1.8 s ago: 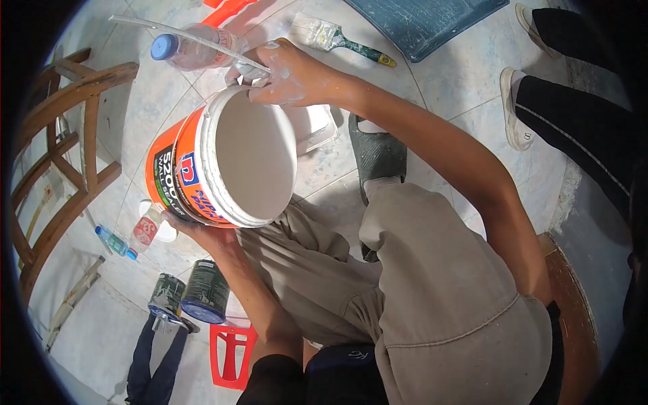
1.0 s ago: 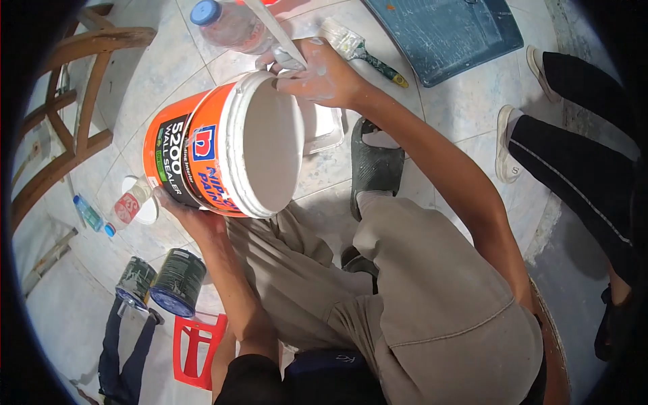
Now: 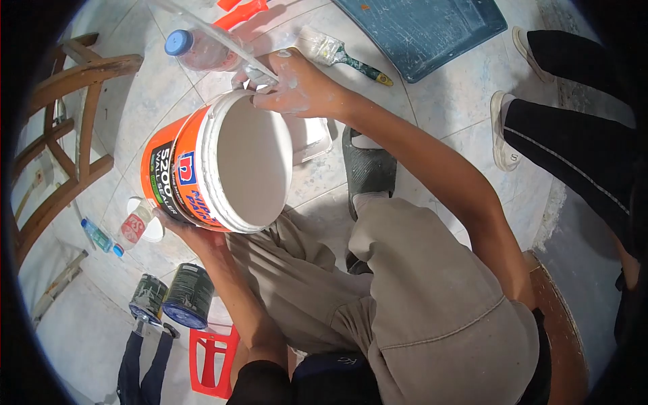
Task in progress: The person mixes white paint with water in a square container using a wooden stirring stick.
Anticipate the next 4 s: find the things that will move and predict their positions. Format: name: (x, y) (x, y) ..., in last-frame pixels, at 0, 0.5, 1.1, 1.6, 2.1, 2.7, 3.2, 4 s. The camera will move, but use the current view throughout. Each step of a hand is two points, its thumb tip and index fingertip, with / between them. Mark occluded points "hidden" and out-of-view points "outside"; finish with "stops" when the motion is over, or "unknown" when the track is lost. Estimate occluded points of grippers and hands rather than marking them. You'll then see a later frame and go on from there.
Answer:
orange and white paint bucket: (216, 164) (220, 167) (204, 173) (187, 174) (192, 164) (185, 174) stops
flat white stirring stick: (218, 33) (177, 57) (130, 119) (117, 150) (213, 138) (282, 145) (224, 174) (217, 169)
left hand: (154, 211)/(167, 178) (155, 199)/(170, 166) (172, 181)/(187, 163) (178, 183)/(190, 172) (160, 195)/(166, 178) (138, 195)/(136, 181) (148, 220)/(138, 213) (145, 236)/(145, 221)
right hand: (254, 103)/(242, 84) (243, 107)/(229, 84) (202, 131)/(193, 103) (178, 146)/(176, 121) (258, 154)/(267, 141) (331, 171)/(329, 164) (240, 211)/(248, 209) (233, 208)/(238, 204)

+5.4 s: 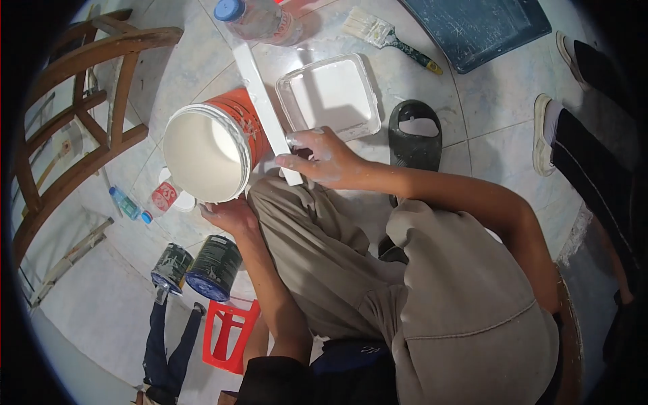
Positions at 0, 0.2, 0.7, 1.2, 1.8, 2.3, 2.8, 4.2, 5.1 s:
round white bucket lid: (180, 193) (180, 193) (180, 193) (180, 193) (180, 193) (180, 193) (178, 189) (190, 157) (192, 156)
flat white stirring stick: (265, 109) (287, 123) (374, 96) (362, 91) (361, 100) (369, 93) (373, 92) (371, 91) (364, 91)
left hand: (199, 203)/(205, 178) (199, 202)/(206, 179) (202, 195)/(204, 176) (202, 192)/(204, 176) (203, 192)/(206, 173) (197, 219)/(195, 219) (188, 211)/(190, 211) (238, 190)/(227, 174) (248, 185)/(177, 131)
right hand: (281, 165)/(287, 154) (323, 156)/(325, 144) (410, 112)/(410, 102) (385, 100)/(390, 89) (386, 108)/(391, 87) (414, 90)/(419, 65) (420, 90)/(432, 67) (424, 94)/(430, 72) (408, 91)/(420, 65)

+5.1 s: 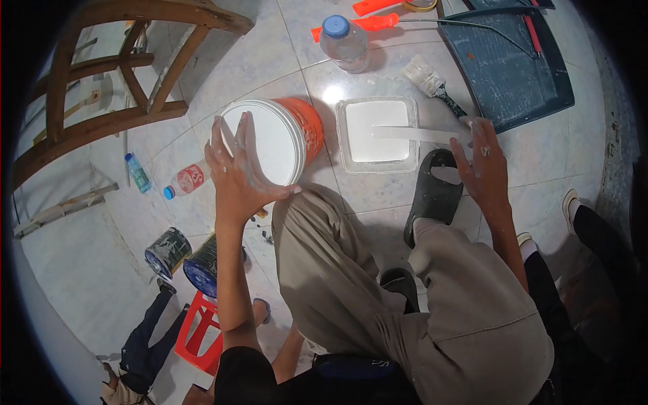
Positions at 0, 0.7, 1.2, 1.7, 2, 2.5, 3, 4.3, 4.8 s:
orange and white paint bucket: (269, 142) (269, 142) (269, 142) (269, 142) (269, 142) (268, 147) (257, 78) (255, 53) (258, 53)
round white bucket lid: (255, 146) (256, 143) (258, 143) (256, 146) (257, 146) (255, 149) (238, 75) (234, 50) (245, 49)
large clear water bottle with blue cap: (344, 45) (344, 45) (344, 45) (344, 45) (344, 45) (344, 45) (344, 45) (463, 64) (458, 72)
left hand: (297, 189)/(246, 117) (292, 187)/(236, 121) (288, 188)/(233, 121) (290, 189)/(237, 120) (292, 191)/(241, 122) (221, 173)/(235, 156) (222, 125)/(237, 102) (198, 64)/(192, 58) (272, 50)/outside
right hand: (453, 143)/(466, 123) (311, 184)/(290, 139) (309, 192)/(284, 140) (307, 187)/(286, 140) (312, 182)/(289, 138) (306, 178)/(314, 135) (330, 101)/(334, 71) (428, 84)/(463, 47) (421, 96)/(465, 53)

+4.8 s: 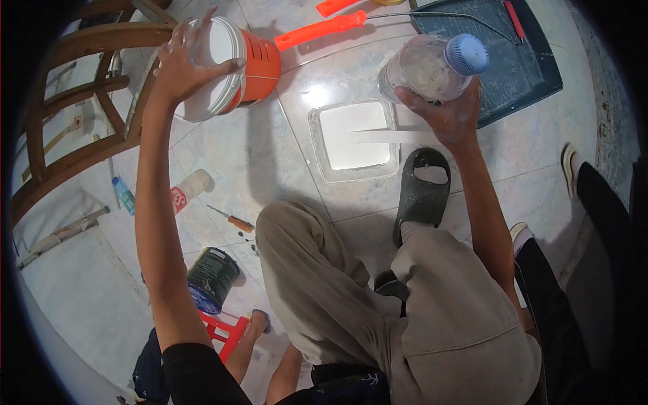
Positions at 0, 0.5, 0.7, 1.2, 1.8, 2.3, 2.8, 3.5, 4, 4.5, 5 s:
flat white stirring stick: (395, 137) (395, 137) (395, 137) (395, 137) (395, 137) (395, 137) (395, 137) (304, 134) (298, 146) stops
large clear water bottle with blue cap: (430, 69) (409, 73) (409, 77) (483, 97) (464, 106) (479, 114) (500, 188) (443, 186) (422, 180) (414, 192) (408, 176)
left hand: (234, 66)/(215, 11) (238, 68)/(218, 10) (234, 64)/(212, 11) (203, 25)/(192, 14) (238, 40)/(207, 9) (190, 22)/outside (283, 54)/(261, 25) (313, 133)/(306, 121) (281, 144)/(276, 141) (280, 143)/(276, 139) (278, 143)/(276, 132)
right hand: (391, 100)/(438, 46) (371, 109)/(425, 49) (373, 112)/(413, 51) (444, 119)/(476, 71) (434, 132)/(462, 81) (447, 138)/(471, 87) (462, 226)/(484, 143) (434, 218)/(445, 156) (411, 202)/(429, 167) (410, 212)/(424, 176) (404, 200)/(420, 160)

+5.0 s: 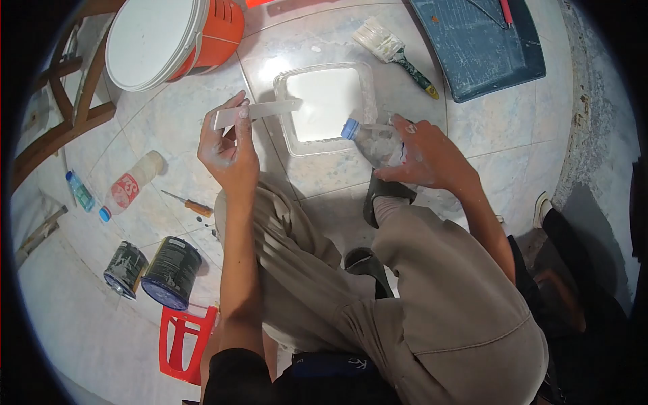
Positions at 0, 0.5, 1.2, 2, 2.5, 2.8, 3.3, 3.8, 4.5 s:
large clear water bottle with blue cap: (390, 148) (377, 141) (403, 139) (411, 113) (379, 153) (378, 138) (413, 120) (402, 160) (428, 76)
right hand: (386, 174)/(402, 131) (379, 162)/(383, 114) (400, 161)/(401, 113) (409, 132)/(414, 90) (385, 172)/(385, 131) (383, 159)/(385, 116) (413, 139)/(417, 94) (408, 181)/(410, 143) (399, 106)/(427, 51)

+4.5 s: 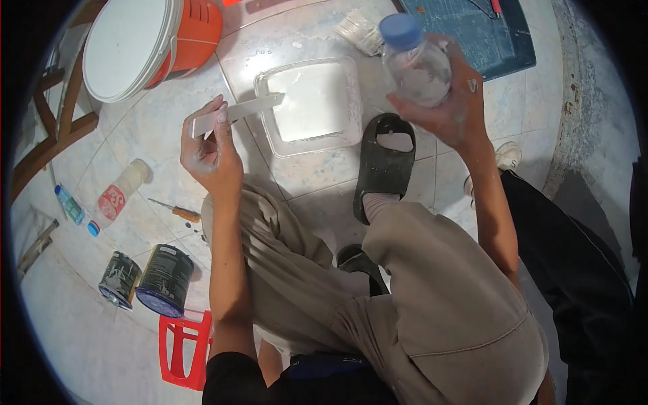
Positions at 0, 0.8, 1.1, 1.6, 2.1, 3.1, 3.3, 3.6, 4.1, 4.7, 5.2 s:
flat white stirring stick: (239, 110) (276, 130) (267, 128) (338, 135) (322, 129) (325, 122) (329, 152) (332, 115) (344, 129) (338, 129) (332, 139)
large clear water bottle with blue cap: (415, 69) (391, 80) (392, 80) (399, 82) stops
left hand: (219, 114)/(216, 101) (276, 126)/(279, 119) (262, 128)/(267, 119) (333, 154)/(334, 142) (246, 99)/(253, 94) stops
right hand: (385, 102)/(414, 43) (406, 100)/(423, 60) (413, 103)/(422, 78) (346, 154)/(336, 126) (336, 147)/(317, 129) (335, 145)/(321, 131) (339, 163)/(325, 149) (343, 139)/(328, 119) (349, 144)/(341, 129) (347, 145)/(338, 128) (349, 150)/(326, 134)

